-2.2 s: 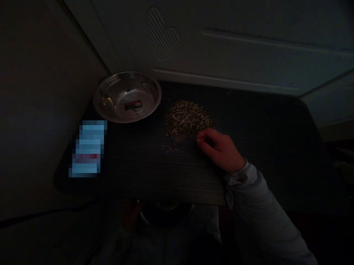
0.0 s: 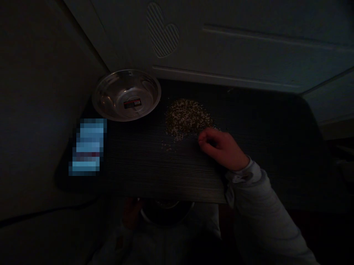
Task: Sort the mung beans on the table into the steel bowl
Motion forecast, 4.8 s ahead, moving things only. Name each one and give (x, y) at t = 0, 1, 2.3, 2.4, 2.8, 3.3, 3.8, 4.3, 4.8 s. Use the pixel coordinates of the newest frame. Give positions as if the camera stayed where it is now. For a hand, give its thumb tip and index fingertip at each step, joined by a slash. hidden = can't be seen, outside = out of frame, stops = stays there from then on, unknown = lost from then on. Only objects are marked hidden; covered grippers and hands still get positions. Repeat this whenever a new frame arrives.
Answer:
clear plastic scraper card: (190, 141) (173, 157) (188, 140) (185, 143) (184, 143) (185, 143) (185, 144) (184, 142) (181, 146)
right hand: (202, 146)/(200, 146) (185, 157)/(182, 156) (200, 142)/(197, 141) (198, 143)/(195, 142) (197, 144)/(194, 142) (197, 144)/(194, 143) (197, 146)/(195, 146) (196, 143)/(194, 142) (193, 147)/(189, 144)

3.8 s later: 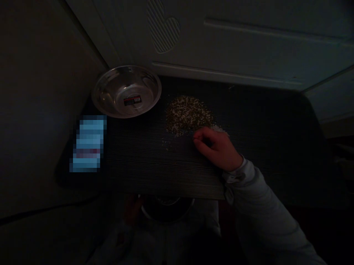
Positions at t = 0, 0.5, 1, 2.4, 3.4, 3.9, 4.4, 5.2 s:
clear plastic scraper card: (185, 141) (185, 139) (181, 143) (174, 151) (172, 154) (172, 154) stops
right hand: (197, 143)/(195, 144) (197, 140)/(194, 139) (193, 144)/(190, 142) (185, 152)/(181, 148) (186, 154)/(176, 145) (185, 155)/(175, 146) stops

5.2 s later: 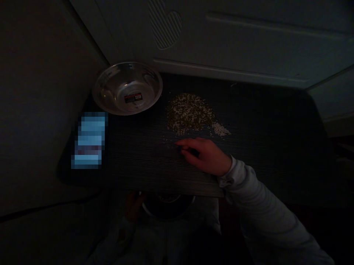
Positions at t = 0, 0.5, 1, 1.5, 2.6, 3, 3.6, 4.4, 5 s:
clear plastic scraper card: (171, 153) (171, 154) (170, 155) (170, 156) (169, 161) (168, 162) (168, 163) (160, 175) (163, 175)
right hand: (185, 154)/(175, 145) (184, 155)/(174, 146) (183, 156)/(174, 148) (183, 158)/(174, 149) (183, 162)/(174, 154) (182, 162)/(174, 154) (182, 162)/(173, 156) (173, 170)/(163, 171) (176, 168)/(167, 172)

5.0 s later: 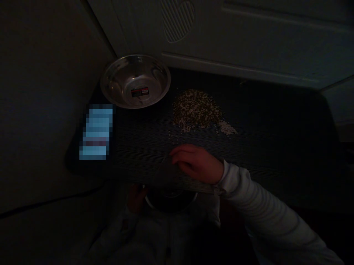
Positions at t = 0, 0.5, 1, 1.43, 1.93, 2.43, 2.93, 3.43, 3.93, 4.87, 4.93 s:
clear plastic scraper card: (168, 169) (173, 166) (177, 165) (178, 156) (181, 153) (182, 152) (183, 155) (181, 164) (175, 172) (173, 178) (173, 178)
left hand: (149, 184)/(150, 184) (149, 184)/(149, 184) (149, 184)/(150, 182) (150, 184)/(150, 181) (150, 184)/(150, 181) (150, 185)/(150, 178) (150, 187)/(150, 177) (151, 192)/(149, 178) stops
right hand: (181, 163)/(172, 167) (186, 160)/(178, 163) (189, 158)/(183, 161) (191, 153)/(188, 150) (191, 157)/(186, 150) (192, 159)/(180, 144) (192, 163)/(180, 147) (190, 171)/(179, 154) (185, 178)/(177, 162) (185, 185)/(174, 169) (185, 185)/(174, 169)

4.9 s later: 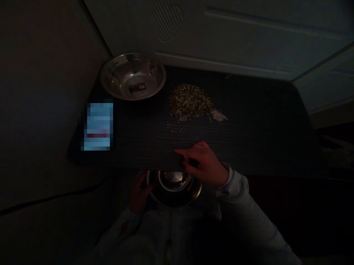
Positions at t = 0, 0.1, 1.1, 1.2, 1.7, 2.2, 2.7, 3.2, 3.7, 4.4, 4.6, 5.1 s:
clear plastic scraper card: (175, 160) (175, 160) (194, 119) (199, 117) (196, 121) (196, 122) (196, 121) (191, 121) (191, 122) (189, 125) stops
right hand: (186, 165)/(175, 152) (186, 165)/(175, 152) (205, 118)/(201, 109) (209, 117)/(205, 110) (208, 120)/(203, 113) (207, 122)/(202, 115) (207, 121)/(202, 114) (203, 123)/(198, 114) (202, 124)/(197, 115) (201, 127)/(195, 120) stops

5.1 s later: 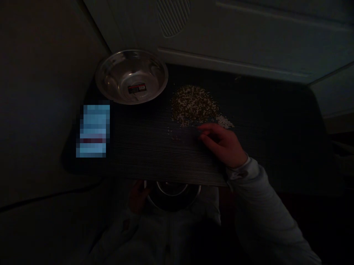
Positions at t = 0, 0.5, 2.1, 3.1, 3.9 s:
clear plastic scraper card: (189, 135) (186, 141) (181, 168) (174, 155) (179, 152)
right hand: (203, 139)/(198, 130) (200, 145)/(194, 135) (192, 177)/(187, 171) (181, 154)/(183, 152) (187, 151)/(189, 150)

